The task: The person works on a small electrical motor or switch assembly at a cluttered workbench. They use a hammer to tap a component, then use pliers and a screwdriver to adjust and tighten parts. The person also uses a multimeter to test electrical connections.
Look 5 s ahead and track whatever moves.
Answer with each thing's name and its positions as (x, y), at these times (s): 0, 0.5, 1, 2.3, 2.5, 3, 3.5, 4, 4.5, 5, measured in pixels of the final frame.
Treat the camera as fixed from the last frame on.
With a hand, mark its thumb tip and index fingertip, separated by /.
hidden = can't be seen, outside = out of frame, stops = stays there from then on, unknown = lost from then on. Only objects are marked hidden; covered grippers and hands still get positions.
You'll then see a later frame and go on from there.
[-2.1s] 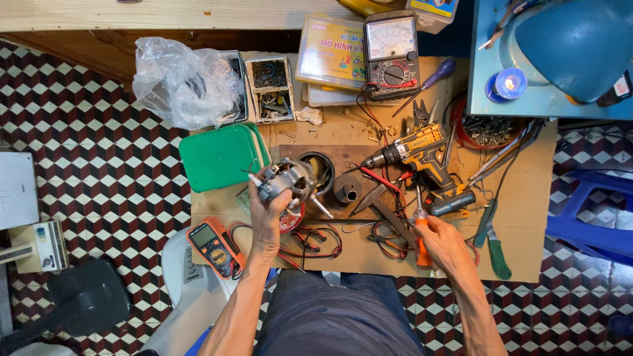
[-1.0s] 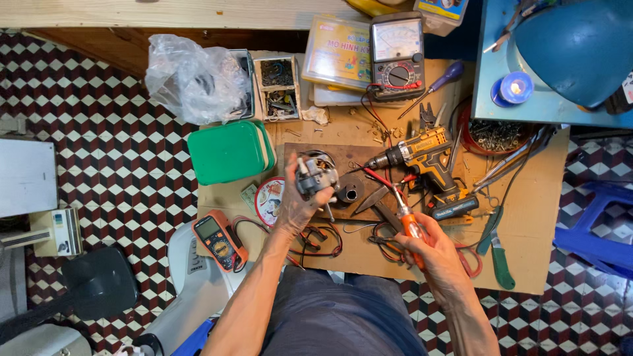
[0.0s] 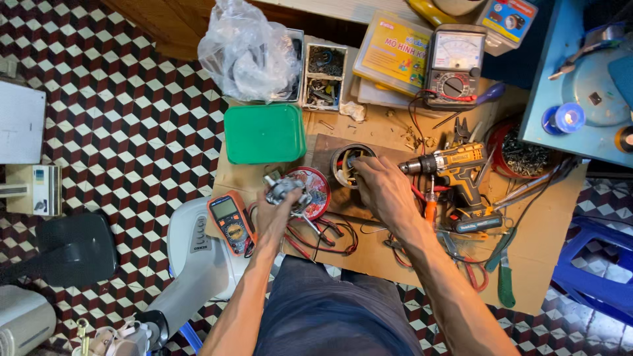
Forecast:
small metal fan motor: (287, 191) (323, 183) (321, 187) (319, 196) stops
small clear packet of dark sheets: (352, 161) (347, 161) (356, 163) (394, 150) (411, 159) (414, 163) (408, 156) (401, 159) (431, 154) (427, 160)
small dark round part: hidden hidden hidden hidden hidden hidden (347, 152) (310, 91) hidden hidden
left hand: (298, 192)/(275, 186) (340, 197)/(311, 166) (339, 200)/(306, 164) (349, 170)/(347, 161) (351, 167)/(351, 167) (360, 165)/(361, 153) (344, 152)/(350, 152) (310, 92)/(310, 85) (342, 155)/(342, 149) (352, 166)/(354, 168)
right hand: (362, 181)/(356, 163) (364, 174)/(343, 155) (369, 166)/(362, 159) (408, 160)/(411, 172) (419, 170)/(420, 177) (422, 177)/(421, 182) (416, 171)/(416, 177) (413, 172)/(411, 177) (440, 169)/(441, 177) (435, 175)/(432, 182)

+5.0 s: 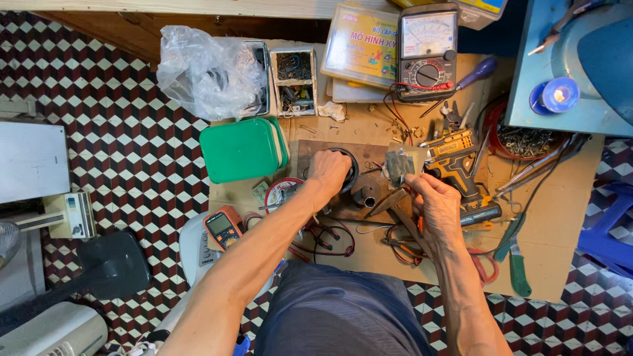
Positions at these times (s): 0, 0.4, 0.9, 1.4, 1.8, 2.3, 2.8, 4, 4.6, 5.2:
small clear packet of dark sheets: (399, 164) (402, 168) (395, 171) (389, 171) (389, 170) (384, 170) (385, 169) (390, 178) (354, 174) (358, 172)
left hand: (336, 171)/(339, 172) (335, 171)/(337, 169) (333, 165)/(329, 166) (330, 172)/(327, 167) (329, 172)/(332, 172) (332, 168)/(333, 168) (327, 170)/(330, 169) (333, 181)/(326, 180) (338, 179)/(324, 171) (338, 176)/(329, 164)
right hand: (411, 178)/(408, 185) (412, 180)/(411, 189) (405, 182)/(404, 188) (399, 182)/(398, 186) (400, 181)/(397, 185) (396, 183)/(393, 182) (397, 182)/(393, 181) (401, 188)/(398, 194) (365, 180)/(365, 184) (368, 178)/(367, 177)

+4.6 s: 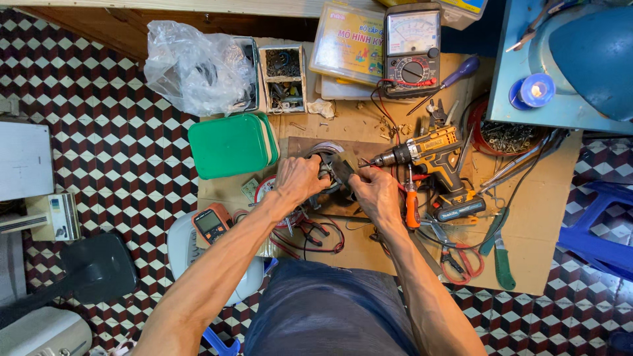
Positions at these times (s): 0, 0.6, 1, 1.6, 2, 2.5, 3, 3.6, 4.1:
small clear packet of dark sheets: (342, 170) (346, 169) (357, 173) (359, 172) (356, 170) (344, 171) (324, 156) (323, 156) hidden
cream plastic component: hidden hidden hidden hidden (330, 162) (324, 157) (295, 158) (299, 162) (321, 169)
left hand: (327, 176)/(313, 169) (327, 174)/(318, 161) (334, 161)/(330, 163) (334, 159)/(325, 163) (322, 164)/(318, 163) (314, 160)/(311, 159) (272, 165)/(278, 163) (275, 163)/(282, 160) (301, 168)/(307, 159)
right hand: (353, 176)/(353, 180) (356, 174)/(355, 173) (367, 178)/(366, 182) (369, 179)/(368, 177) (367, 176)/(365, 174) (354, 175)/(355, 174) (336, 170)/(337, 168) (324, 172)/(336, 170) (331, 174)/(331, 164)

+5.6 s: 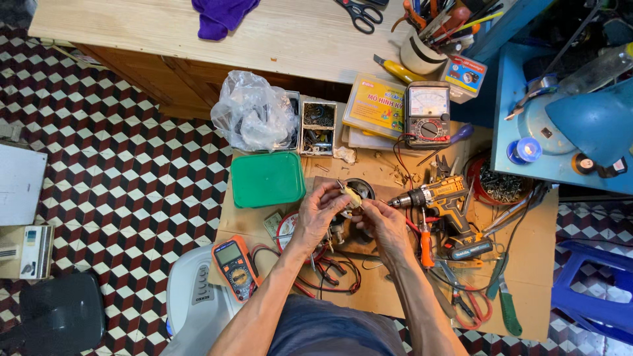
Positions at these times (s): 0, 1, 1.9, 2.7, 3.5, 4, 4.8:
small metal fan motor: (326, 231) (326, 231) (326, 231) (314, 233) (343, 224) (343, 188) (353, 193)
round metal parts can: (358, 196) (352, 193) (347, 196) (343, 199) (343, 199) (343, 199) hidden
cream plastic component: (351, 198) (317, 136) stops
left hand: (344, 196)/(341, 184) (348, 203)/(348, 200) (346, 188)/(348, 175) (310, 248)/(309, 213) (346, 237)/(312, 182) (355, 208)/(324, 153) (347, 212)/(344, 168)
right hand: (366, 203)/(360, 201) (407, 255)/(408, 244) (409, 264)/(408, 253) (396, 269)/(394, 259) (378, 196)/(347, 197) (351, 164)/(356, 162) (356, 193)/(376, 182)

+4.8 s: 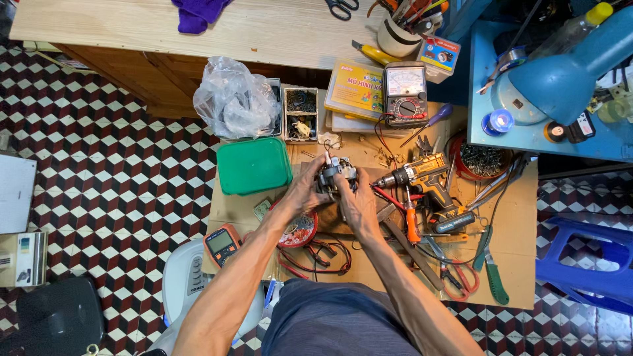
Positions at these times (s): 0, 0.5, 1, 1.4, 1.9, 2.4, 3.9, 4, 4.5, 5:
orange-handled screwdriver: (410, 218) (410, 218) (410, 218) (410, 218) (407, 208) (391, 191) (375, 183) (375, 184) (375, 184) (368, 180)
left hand: (333, 199)/(327, 156) (336, 199)/(332, 156) (358, 198)/(327, 157) (351, 191)/(324, 160) (346, 197)/(319, 161) (349, 199)/(327, 157) (351, 195)/(332, 154) stops
right hand: (339, 176)/(359, 167) (355, 168)/(353, 180) (439, 239)/(441, 237) (418, 228)/(421, 224) (403, 222)/(411, 212) (391, 200)/(391, 184) (379, 183)/(386, 179) (380, 186)/(384, 177) (376, 186)/(382, 183) (371, 187)/(369, 174)

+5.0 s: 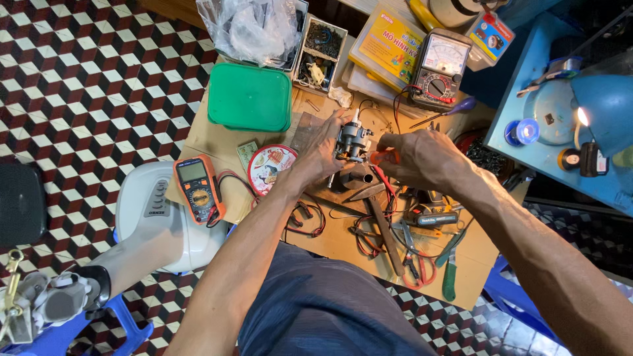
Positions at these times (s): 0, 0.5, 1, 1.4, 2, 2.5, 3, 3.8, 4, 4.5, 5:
small metal fan motor: (352, 141) (359, 140) (358, 137) (362, 136) (362, 135) (362, 134) (362, 136) (363, 137) (361, 142) (362, 141) (363, 134)
orange-handled screwdriver: (382, 157) (383, 158) (382, 158) (390, 157) (396, 157) (392, 159) (391, 159) (392, 132) (389, 140) stops
left hand: (352, 168)/(346, 116) (365, 168)/(346, 118) (365, 164)/(347, 118) (361, 163)/(349, 117) (361, 163)/(350, 116) (361, 162)/(348, 114) (369, 164)/(350, 115) (364, 161)/(353, 108) (363, 160)/(352, 110) (366, 161)/(353, 115) (372, 157)/(349, 109)
right hand: (379, 166)/(380, 152) (383, 166)/(396, 155) (390, 168)/(386, 156) (392, 162)/(397, 149) (402, 159)/(409, 150) (395, 160)/(406, 152) (397, 154)/(404, 157) (391, 145)/(385, 153) (391, 152)/(394, 157) (396, 160)/(400, 160) (392, 148)/(392, 154)

